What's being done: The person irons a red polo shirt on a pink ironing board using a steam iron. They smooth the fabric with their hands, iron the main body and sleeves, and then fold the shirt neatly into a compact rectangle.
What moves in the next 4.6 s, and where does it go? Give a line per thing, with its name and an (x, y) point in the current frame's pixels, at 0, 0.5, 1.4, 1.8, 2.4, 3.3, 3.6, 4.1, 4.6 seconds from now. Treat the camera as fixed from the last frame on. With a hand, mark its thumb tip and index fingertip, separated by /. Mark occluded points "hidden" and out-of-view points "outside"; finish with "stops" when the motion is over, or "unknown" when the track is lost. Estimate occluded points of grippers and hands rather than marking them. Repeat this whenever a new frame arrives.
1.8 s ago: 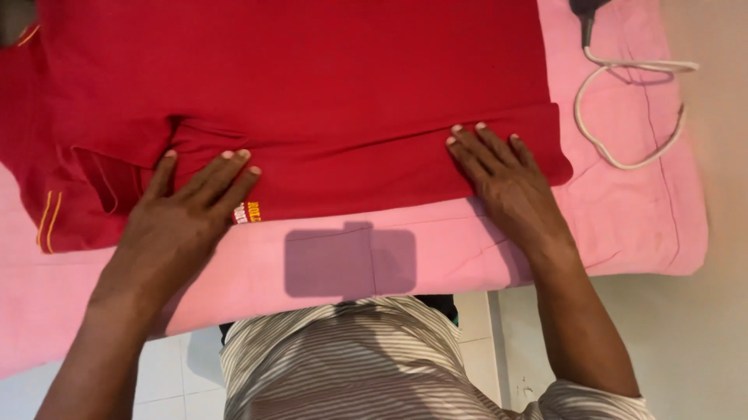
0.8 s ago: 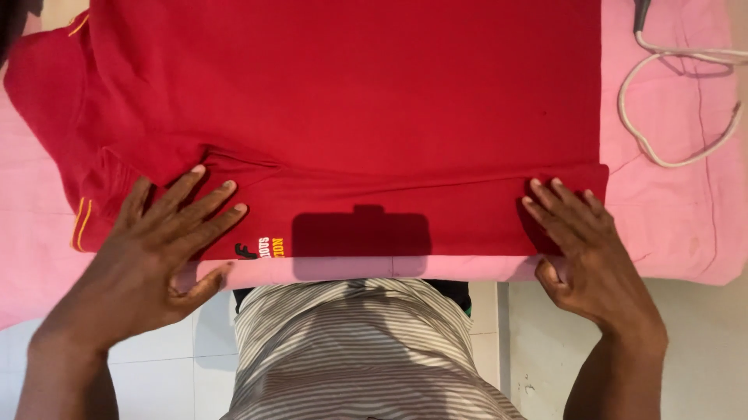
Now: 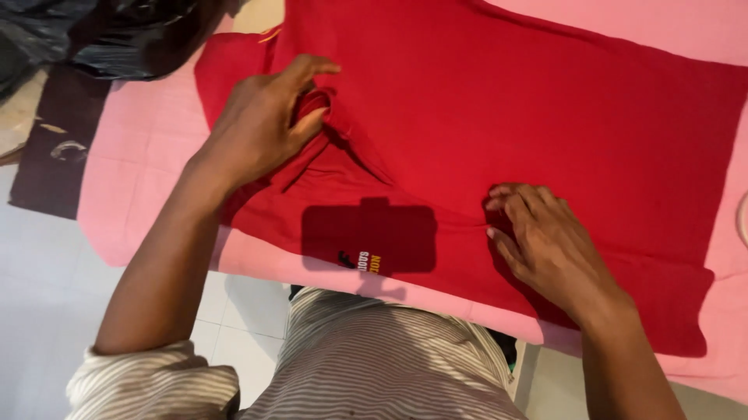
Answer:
red polo shirt: (462, 157) (446, 156) (446, 149) (446, 148) (454, 144) (484, 147) (482, 148) stops
left hand: (321, 115)/(333, 71) (269, 132)/(262, 57) (256, 230)/(201, 138) (226, 212)/(194, 159) (264, 191)/(221, 162) (281, 58)/(254, 84) (302, 68)/(266, 66) (432, 196)/(427, 183) (429, 188)/(415, 183)
right hand: (489, 229)/(492, 212) (342, 165)/(305, 102) (354, 126)/(335, 108) (342, 71)/(361, 62) (445, 153)/(446, 120) (640, 256)/(659, 250) (644, 260)/(651, 245) (593, 266)/(599, 237) (576, 251)/(604, 246)

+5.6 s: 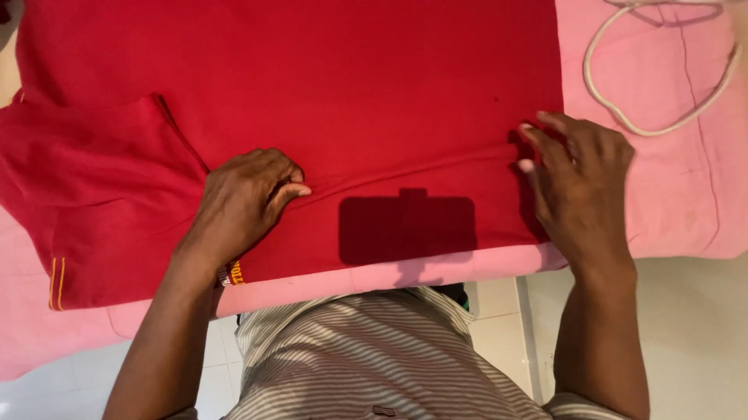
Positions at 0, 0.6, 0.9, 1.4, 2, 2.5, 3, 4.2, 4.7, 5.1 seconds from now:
red polo shirt: (286, 123) (284, 129) (283, 127) (287, 132) (277, 129) (247, 149) (227, 150) (258, 136) (254, 138) (249, 141)
left hand: (309, 187)/(295, 182) (301, 177)/(301, 181) (350, 250)/(348, 213) (369, 268)/(392, 200) (361, 275)/(375, 199) (158, 276)/(127, 204) (94, 266)/outside (87, 233)/outside (78, 288)/outside (73, 284)/outside
right hand: (523, 158)/(526, 128) (537, 162)/(551, 144) (460, 252)/(460, 217) (535, 218)/(545, 227) (568, 218)/(549, 230) (373, 247)/(372, 192) (308, 220)/(295, 171) (87, 102)/(109, 86) (136, 108)/(131, 80) (134, 91)/(123, 73)

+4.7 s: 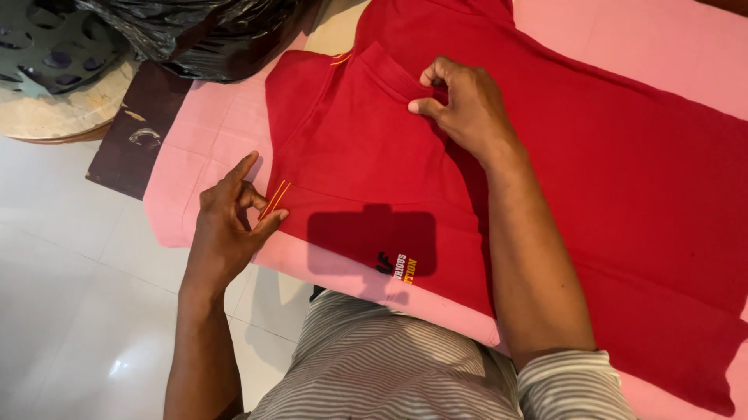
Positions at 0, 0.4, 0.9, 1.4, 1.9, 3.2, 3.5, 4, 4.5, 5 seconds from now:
red polo shirt: (497, 181) (498, 183) (501, 179) (500, 188) (498, 202) (488, 178) (481, 175) (483, 173) (480, 177) (487, 177)
left hand: (284, 213)/(256, 152) (287, 210)/(256, 152) (368, 268)/(392, 222) (325, 228)/(362, 207) (322, 233)/(361, 220) (477, 234)/(473, 223) (488, 235)/(483, 226) (517, 278)/(514, 259) (498, 311)/(538, 283) (563, 320)/(584, 304)
right hand: (410, 107)/(423, 88) (422, 96)/(434, 84) (450, 301)/(441, 248) (685, 361)/(672, 306) (709, 353)/(703, 333) (554, 301)/(567, 295) (552, 289)/(557, 299) (643, 284)/(662, 301) (677, 297)/(691, 303) (606, 334)/(617, 335)

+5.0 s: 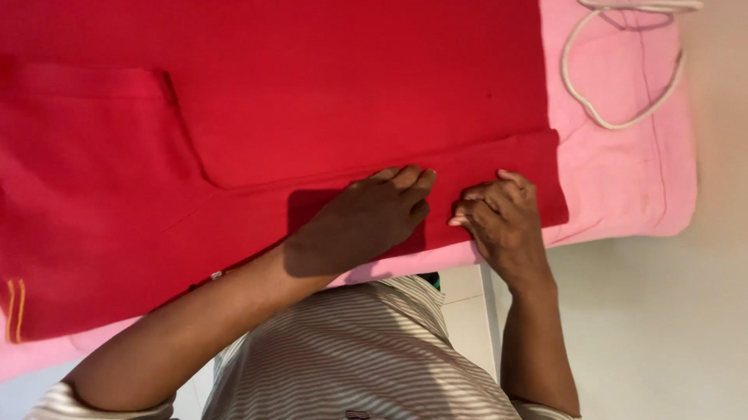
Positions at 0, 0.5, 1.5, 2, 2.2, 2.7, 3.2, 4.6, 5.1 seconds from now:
red polo shirt: (257, 128) (271, 122) (275, 127) (273, 128) (266, 127) (276, 130) (274, 134) (237, 144) (237, 144)
left hand: (411, 226)/(421, 200) (439, 230)/(449, 185) (474, 221)/(488, 170) (463, 233)/(488, 174) (457, 224)/(481, 172) (465, 224)/(484, 193) (434, 264)/(479, 196) (72, 250)/outside (32, 240)/outside
right hand: (448, 218)/(458, 213) (475, 218)/(479, 209) (557, 193)/(566, 190) (546, 161)/(564, 140) (546, 146)/(550, 135) (457, 238)/(463, 230) (464, 240)/(467, 240) unknown

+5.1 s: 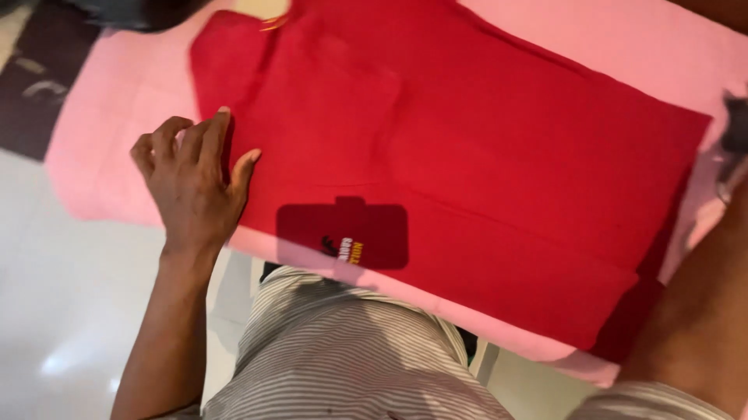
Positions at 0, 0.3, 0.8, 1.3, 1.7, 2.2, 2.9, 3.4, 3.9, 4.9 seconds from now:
red polo shirt: (438, 161) (433, 167) (428, 162) (429, 164) (429, 164) (429, 164) (429, 164) (429, 164) (415, 157) (437, 156)
steam iron with white cord: hidden hidden (382, 227) (448, 248) (575, 312) (619, 333) (363, 220) (358, 117) (313, 191) (542, 304)
left hand: (259, 145)/(225, 112) (228, 181)/(170, 120) (227, 185)/(177, 134) (342, 251)/(332, 162) (349, 252)/(337, 166) (332, 256)/(309, 164) (257, 243)/(184, 161) (311, 221)/(196, 166) (198, 208)/(67, 192) (447, 275)/(458, 221)

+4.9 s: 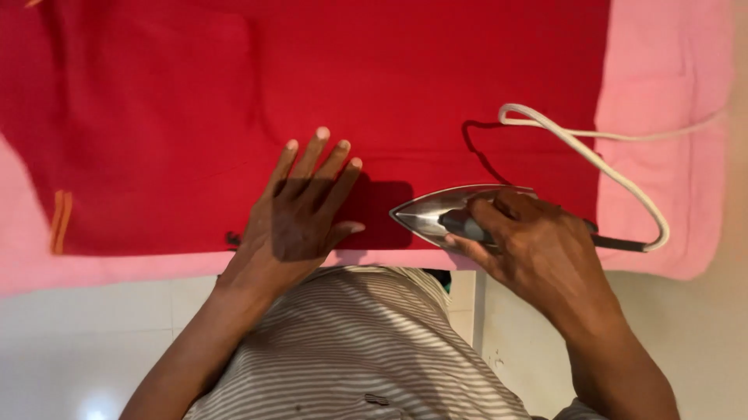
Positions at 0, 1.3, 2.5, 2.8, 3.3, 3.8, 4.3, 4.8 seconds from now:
steam iron with white cord: (473, 219) (545, 207) outside outside outside outside outside outside
left hand: (367, 225)/(357, 163) (399, 242)/(409, 179) (367, 256)/(366, 177) (361, 252)/(360, 177) stops
right hand: (451, 241)/(476, 213) (524, 211)/(562, 196) outside outside outside outside outside (683, 2)/outside

